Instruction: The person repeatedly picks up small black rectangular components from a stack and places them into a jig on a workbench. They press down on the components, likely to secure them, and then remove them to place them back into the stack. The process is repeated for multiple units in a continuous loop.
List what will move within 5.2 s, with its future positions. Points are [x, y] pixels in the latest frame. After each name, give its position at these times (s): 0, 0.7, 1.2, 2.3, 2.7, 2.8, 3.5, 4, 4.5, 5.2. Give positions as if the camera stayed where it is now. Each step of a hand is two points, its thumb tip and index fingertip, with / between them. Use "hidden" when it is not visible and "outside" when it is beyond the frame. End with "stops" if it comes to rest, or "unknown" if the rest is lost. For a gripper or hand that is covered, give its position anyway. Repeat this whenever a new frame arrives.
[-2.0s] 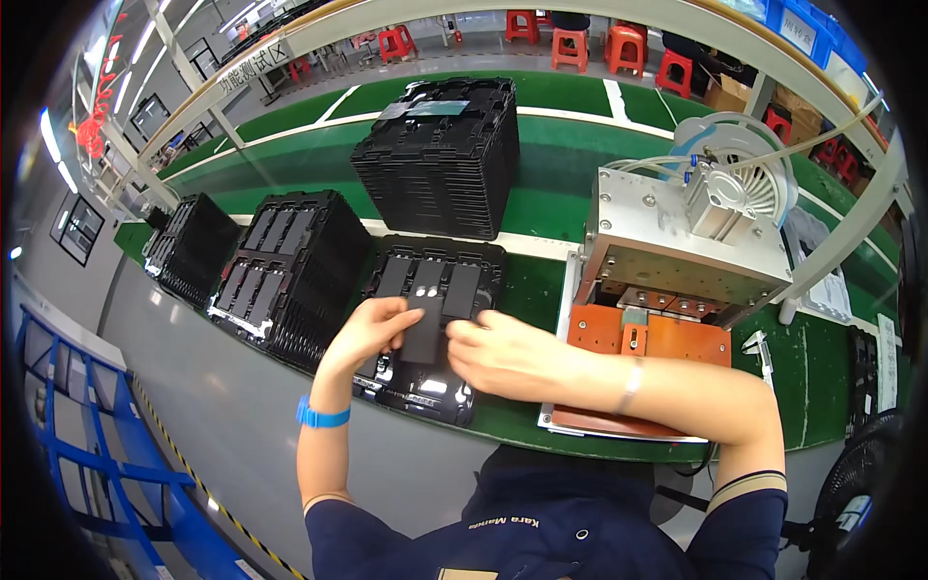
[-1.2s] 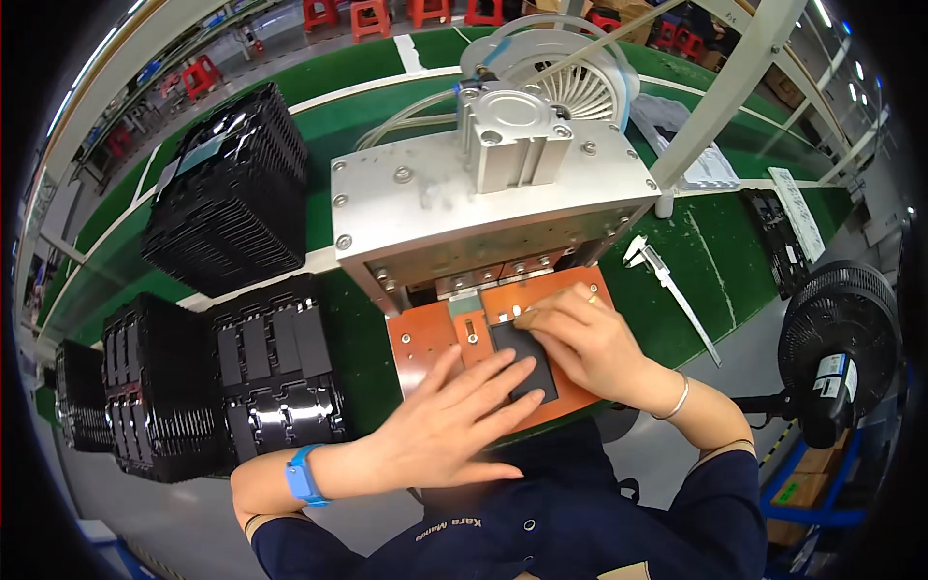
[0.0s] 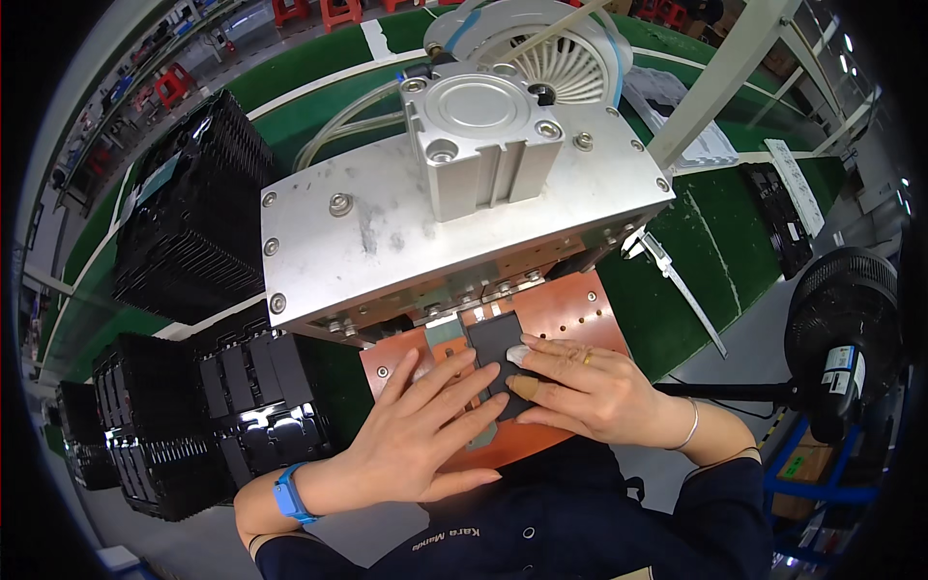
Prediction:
black rectangular battery cell: [502, 362] [497, 349] [509, 360] [264, 460] stops
black rectangular battery cell: [287, 370] [287, 370] [287, 370] [269, 365] [462, 402] [537, 370] [511, 390] [511, 388] [498, 362] [498, 345]
black rectangular battery cell: [236, 458] [236, 458] [236, 458] [240, 450] [244, 449] [242, 448] [270, 382] [275, 375] stops
left hand: [493, 477]/[499, 402] [491, 458]/[493, 394] [466, 404]/[453, 372] [243, 446]/[221, 451] [253, 461]/[231, 463] [250, 461]/[230, 466] [263, 384]/[253, 409] [280, 376]/[263, 388] [495, 490]/[489, 409] [494, 465]/[493, 393]
right hand: [526, 420]/[522, 382] [534, 420]/[506, 389] [531, 366]/[546, 340] [304, 360]/[291, 349] [502, 378]/[470, 376] [562, 367]/[540, 354] [509, 351]/[494, 337] [511, 355]/[485, 341] [528, 422]/[522, 383] [534, 414]/[510, 387]

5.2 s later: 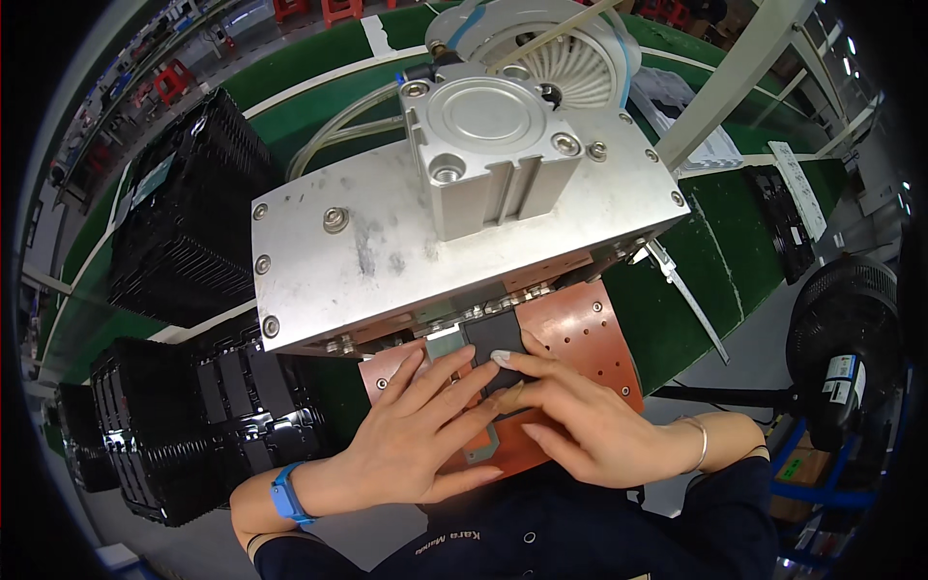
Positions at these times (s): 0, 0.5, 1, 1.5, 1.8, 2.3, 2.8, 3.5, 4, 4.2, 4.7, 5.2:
black rectangular battery cell: [500, 355] [514, 393] [207, 473] [238, 468] stops
black rectangular battery cell: [271, 380] [271, 380] [271, 380] [271, 369] [254, 386] [517, 380] [515, 393] [501, 386] [498, 361] [499, 360] [499, 354] [510, 384]
left hand: [495, 474]/[494, 401] [476, 416]/[466, 391] [208, 462]/[184, 445] [244, 472]/[239, 453] [238, 474]/[228, 456] [386, 505]/[372, 462] [513, 506]/[526, 437] [498, 503]/[509, 432] [496, 492]/[503, 420] [497, 490]/[506, 421] [490, 475]/[501, 418] [512, 427]/[501, 426]
right hand: [536, 424]/[513, 397] [539, 385]/[557, 354] [324, 395]/[297, 391] [289, 371]/[281, 363] [292, 403]/[280, 395] [555, 394]/[536, 383] [522, 362]/[499, 339] [532, 414]/[521, 377] [525, 417]/[516, 379] [526, 418]/[517, 379] [536, 375]/[538, 331] [528, 395]/[511, 352]

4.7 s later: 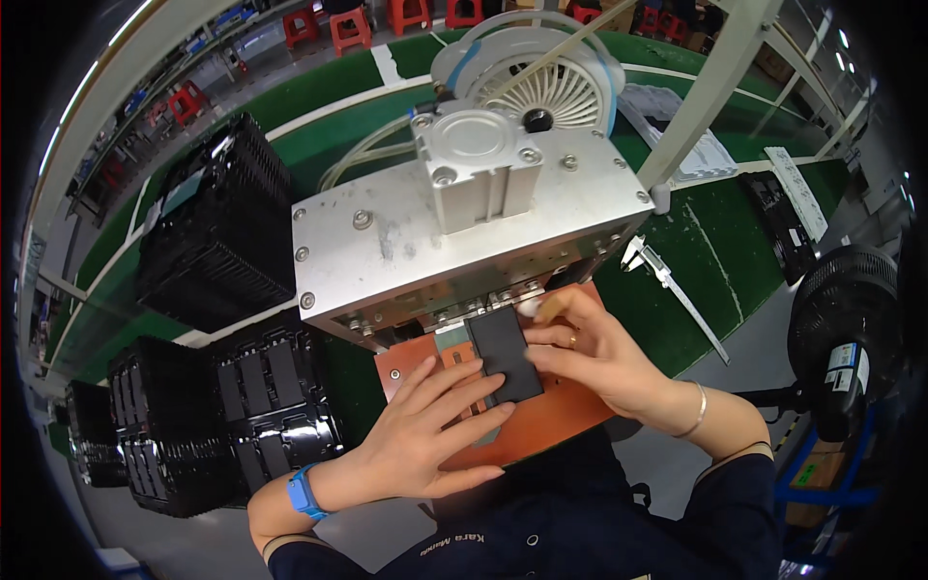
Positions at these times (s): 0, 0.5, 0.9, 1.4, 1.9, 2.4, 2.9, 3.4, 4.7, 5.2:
black rectangular battery cell: [276, 455] [276, 455] [276, 455] [276, 455] [250, 466] [127, 466] [141, 467] stops
black rectangular battery cell: [249, 463] [249, 463] [249, 463] [249, 463] [215, 466] [110, 470] [129, 468] stops
black rectangular battery cell: [505, 357] [515, 384] [408, 422] [319, 444] [298, 449] [147, 460] [155, 466] stops
black plastic tray: [271, 415] [271, 415] [271, 415] [275, 415] [246, 413] [123, 422] [134, 426] stops
black rectangular battery cell: hidden hidden hidden hidden hidden [276, 385] [276, 385] [292, 358] [517, 398] [517, 397]
black rectangular battery cell: hidden hidden hidden hidden hidden [220, 408] [220, 408] [238, 376] [313, 406] [313, 406]
left hand: [495, 464]/[503, 408] [513, 413]/[504, 415] [309, 451]/[310, 453] [246, 467]/[233, 469] [197, 475]/[187, 455] [104, 479]/[102, 464] [115, 461]/[109, 460] [251, 376]/[229, 383] [483, 469]/[478, 424] unknown
right hand: [534, 366]/[536, 328] [526, 382]/[511, 345] [542, 351]/[536, 348] [536, 376]/[531, 367] [532, 381]/[527, 372] [530, 381]/[527, 372] [514, 389]/[509, 373] [292, 358]/[294, 351] [542, 373]/[521, 364] [525, 367]/[508, 347]

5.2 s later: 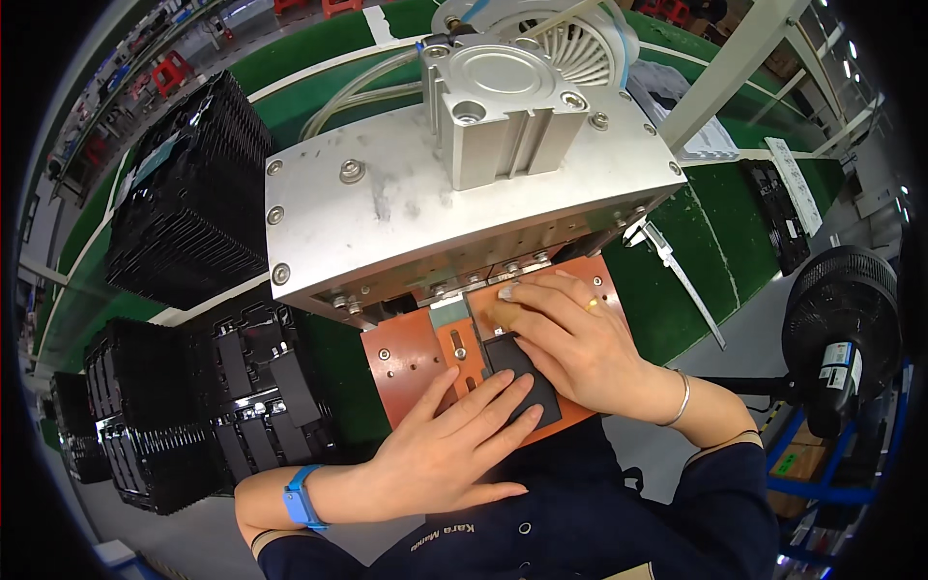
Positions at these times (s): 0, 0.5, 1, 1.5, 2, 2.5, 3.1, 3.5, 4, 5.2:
black rectangular battery cell: [522, 380] [521, 376] [500, 332] [504, 333] [514, 370] [517, 376] [508, 351] [512, 334] [425, 368] [208, 368]
black rectangular battery cell: [293, 389] [293, 389] [293, 389] [293, 389] [293, 389] [293, 389] [293, 389] [293, 389] [293, 389] [532, 364]
right hand: [527, 344]/[509, 322] [546, 430]/[539, 391] [523, 397]/[522, 354] [529, 397]/[525, 353] [535, 405]/[528, 365] [533, 403]/[531, 370] [536, 397]/[523, 366] [540, 340]/[542, 299] [485, 407]/[489, 371] [554, 368]/[526, 360]

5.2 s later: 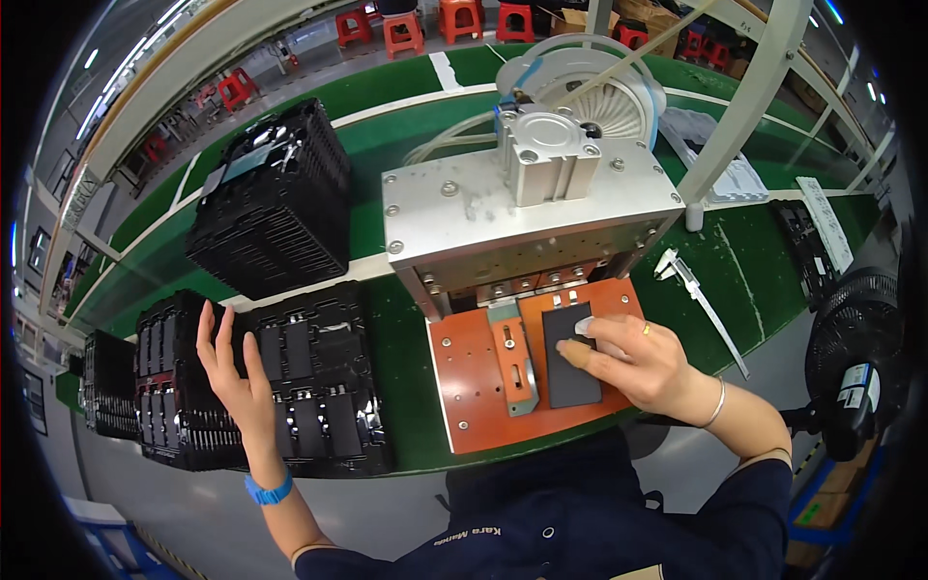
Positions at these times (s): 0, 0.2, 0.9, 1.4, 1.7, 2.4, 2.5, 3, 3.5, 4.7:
black rectangular battery cell: [571, 355] [564, 371] [561, 370] [561, 367] [551, 326] [554, 325] [560, 326] [608, 422] [574, 330] [575, 326]
silver digital caliper: [699, 296] [699, 296] [699, 296] [699, 296] [699, 296] [699, 296] [699, 296] [699, 296] [694, 296] [659, 325]
left hand: [257, 331]/[240, 302] [430, 390]/[436, 346] [552, 468]/[567, 400] [548, 467]/[558, 399] [539, 447]/[549, 378] [534, 436]/[548, 385] [532, 433]/[548, 387] [521, 384]/[551, 409] [524, 326]/[524, 321] [518, 329]/[526, 336]
right hand: [589, 367]/[566, 353] [592, 377]/[571, 362] [570, 349]/[554, 327] [582, 414]/[576, 377] [570, 389]/[567, 355] [594, 351]/[588, 316] [572, 341]/[580, 314] [589, 438]/[593, 431] [696, 316]/[702, 299] [653, 349]/[670, 311]

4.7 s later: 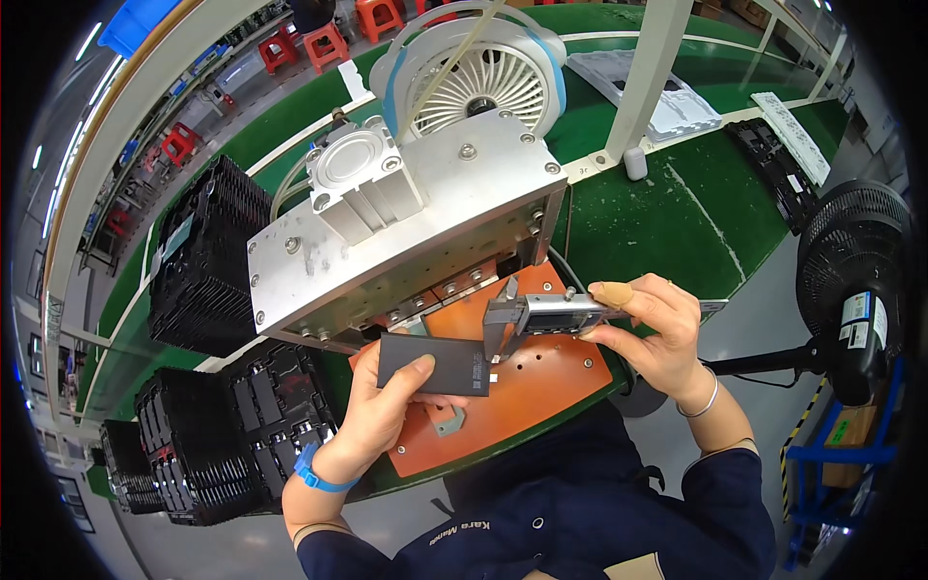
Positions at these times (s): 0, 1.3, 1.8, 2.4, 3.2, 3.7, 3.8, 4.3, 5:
black rectangular battery cell: [432, 365] [432, 359] [244, 398] [283, 387] stops
black rectangular battery cell: [267, 396] [267, 396] hidden hidden [260, 389] [431, 403] [474, 380] [492, 371] [493, 378]
silver digital caliper: [583, 312] [581, 314] [671, 250] [653, 252] [650, 260] stops
left hand: [424, 353]/[442, 354] [419, 346]/[431, 337] [256, 392]/[248, 371] [287, 408]/[297, 380] [261, 375]/[252, 387] [408, 394]/[407, 414] [452, 370]/[445, 400] [446, 402]/[418, 411] [513, 462]/[515, 408]
right hand: [585, 338]/[593, 293] [579, 342]/[584, 295] [666, 264]/[678, 233] [648, 255]/[657, 229] unknown

